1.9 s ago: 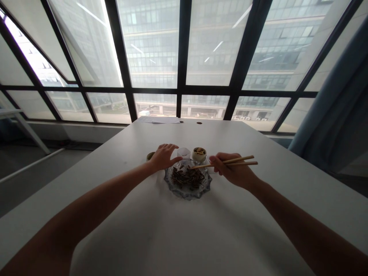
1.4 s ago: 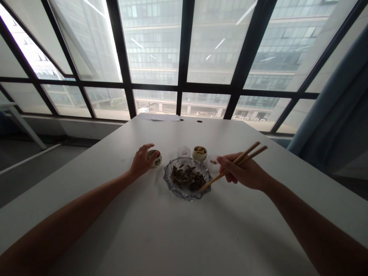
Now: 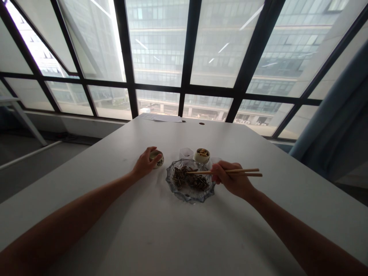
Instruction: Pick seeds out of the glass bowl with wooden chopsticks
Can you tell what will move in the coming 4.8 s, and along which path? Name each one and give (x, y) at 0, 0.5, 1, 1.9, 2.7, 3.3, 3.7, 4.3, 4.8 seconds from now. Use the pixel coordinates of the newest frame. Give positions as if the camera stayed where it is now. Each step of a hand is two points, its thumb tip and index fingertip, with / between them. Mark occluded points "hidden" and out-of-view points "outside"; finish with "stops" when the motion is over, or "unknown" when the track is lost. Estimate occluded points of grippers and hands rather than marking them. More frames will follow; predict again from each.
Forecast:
pair of wooden chopsticks: (224, 172) (228, 161) (230, 180) (245, 159) (243, 163) (223, 172) (231, 170) (223, 173) (222, 174)
small translucent plastic cup: (186, 154) (186, 154) (186, 154) (188, 153) (192, 149) (184, 152) stops
left hand: (161, 155)/(157, 149) (162, 161)/(156, 148) (162, 162)/(156, 147) (191, 157)/(186, 142) (194, 155)/(194, 138) (187, 152)/(183, 142) (166, 156)/(165, 148) (161, 158)/(159, 148) (162, 158)/(159, 149)
right hand: (212, 165)/(214, 178) (227, 148)/(222, 161) (216, 179)/(216, 179) (243, 146)/(232, 155) (237, 150)/(227, 163) (210, 164)/(215, 177) (220, 158)/(219, 176) (211, 166)/(210, 175) (213, 166)/(211, 176)

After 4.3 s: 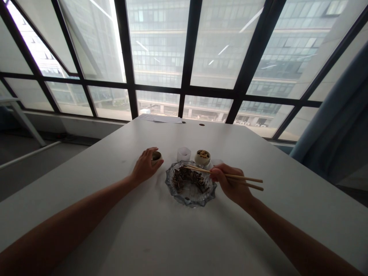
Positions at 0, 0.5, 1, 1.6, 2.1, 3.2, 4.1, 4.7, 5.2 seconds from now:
pair of wooden chopsticks: (224, 176) (223, 177) (222, 178) (221, 171) (221, 175) (228, 179) (242, 167) (228, 174) (223, 176)
left hand: (161, 160)/(158, 150) (161, 160)/(158, 150) (161, 160)/(158, 150) (162, 163)/(154, 149) (162, 164)/(156, 150) (189, 157)/(185, 142) (187, 154)/(186, 140) (170, 153)/(168, 147) (161, 162)/(156, 150)
right hand: (212, 169)/(211, 177) (214, 169)/(212, 179) (212, 171)/(210, 181) (225, 159)/(217, 169) (225, 162)/(214, 172) (220, 177)/(214, 176) (237, 154)/(225, 168) (213, 166)/(216, 179) (210, 168)/(212, 181)

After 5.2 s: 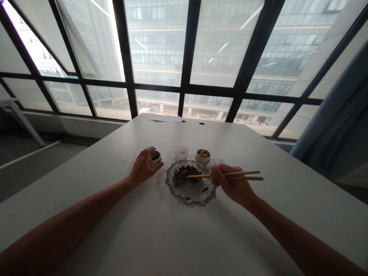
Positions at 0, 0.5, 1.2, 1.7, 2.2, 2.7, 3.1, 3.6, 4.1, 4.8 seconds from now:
pair of wooden chopsticks: (224, 176) (234, 177) (233, 174) (232, 173) (234, 166) (235, 168) (196, 158) (222, 160) (234, 172) (235, 171)
right hand: (211, 167)/(213, 181) (219, 167)/(221, 182) (218, 166)/(221, 182) (218, 165)/(220, 179) (229, 153)/(225, 167) (231, 156)/(224, 169) (183, 150)/(183, 160) (209, 152)/(212, 164) (219, 163)/(221, 178) (227, 160)/(224, 172)

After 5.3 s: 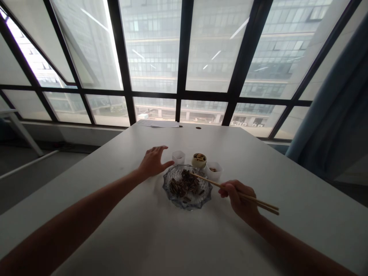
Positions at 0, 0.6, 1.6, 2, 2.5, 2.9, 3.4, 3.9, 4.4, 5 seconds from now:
pair of wooden chopsticks: (234, 192) (233, 184) (207, 155) (212, 176) (207, 177) (221, 170) (227, 168) (218, 172) (221, 162) (223, 178)
left hand: (172, 162)/(168, 149) (178, 159)/(182, 145) (182, 161)/(180, 144) (182, 162)/(179, 148) (158, 168)/(155, 157) (155, 170)/(147, 157) (155, 171)/(148, 158) (156, 171)/(149, 159) (156, 172)/(150, 159) (153, 172)/(149, 157)
right hand: (226, 183)/(222, 190) (235, 174)/(226, 182) (196, 148)/(199, 158) (198, 165)/(206, 181) (194, 169)/(200, 183) (208, 158)/(217, 176) (214, 158)/(214, 171) (205, 166)/(210, 179) (215, 151)/(215, 163) (206, 172)/(214, 181)

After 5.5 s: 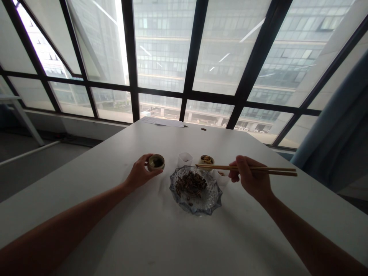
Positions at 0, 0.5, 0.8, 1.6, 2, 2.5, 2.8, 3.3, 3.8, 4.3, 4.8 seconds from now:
pair of wooden chopsticks: (246, 169) (250, 167) (243, 176) (235, 170) (240, 177) (230, 182) (238, 175) (233, 180) (229, 180) (234, 166) (247, 201)
small translucent plastic cup: (185, 159) (185, 159) (187, 158) (194, 156) (187, 159) stops
left hand: (162, 169)/(154, 156) (167, 161)/(158, 147) (190, 163)/(185, 148) (196, 163)/(196, 145) (191, 161)/(186, 147) (166, 163)/(164, 156) (161, 166)/(157, 155) (161, 166)/(155, 155) (161, 166)/(155, 155) stops
right hand: (237, 156)/(230, 168) (241, 153)/(234, 166) (229, 169)/(235, 183) (226, 163)/(221, 168) (227, 165)/(228, 182) (218, 171)/(220, 187) (222, 166)/(224, 181) (216, 176)/(219, 183) (216, 176)/(217, 185) (234, 153)/(226, 165) (222, 201)/(222, 195)

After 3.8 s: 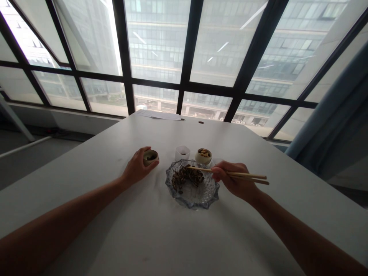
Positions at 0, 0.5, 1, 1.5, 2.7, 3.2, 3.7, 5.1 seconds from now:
pair of wooden chopsticks: (227, 173) (232, 159) (246, 194) (246, 167) (231, 177) (227, 196) (240, 187) (230, 191)
small green ceramic cup: (151, 158) (150, 157) (150, 158) (150, 158) (151, 162) (152, 162) (154, 163) (156, 165)
left hand: (157, 161)/(151, 149) (158, 161)/(150, 148) (158, 163)/(149, 147) (159, 165)/(150, 147) stops
right hand: (213, 169)/(215, 179) (233, 145)/(224, 157) (220, 196)/(220, 189) (233, 154)/(223, 164) (219, 169)/(219, 181) (209, 189)/(212, 194) (233, 176)/(225, 185) (220, 184)/(218, 191)

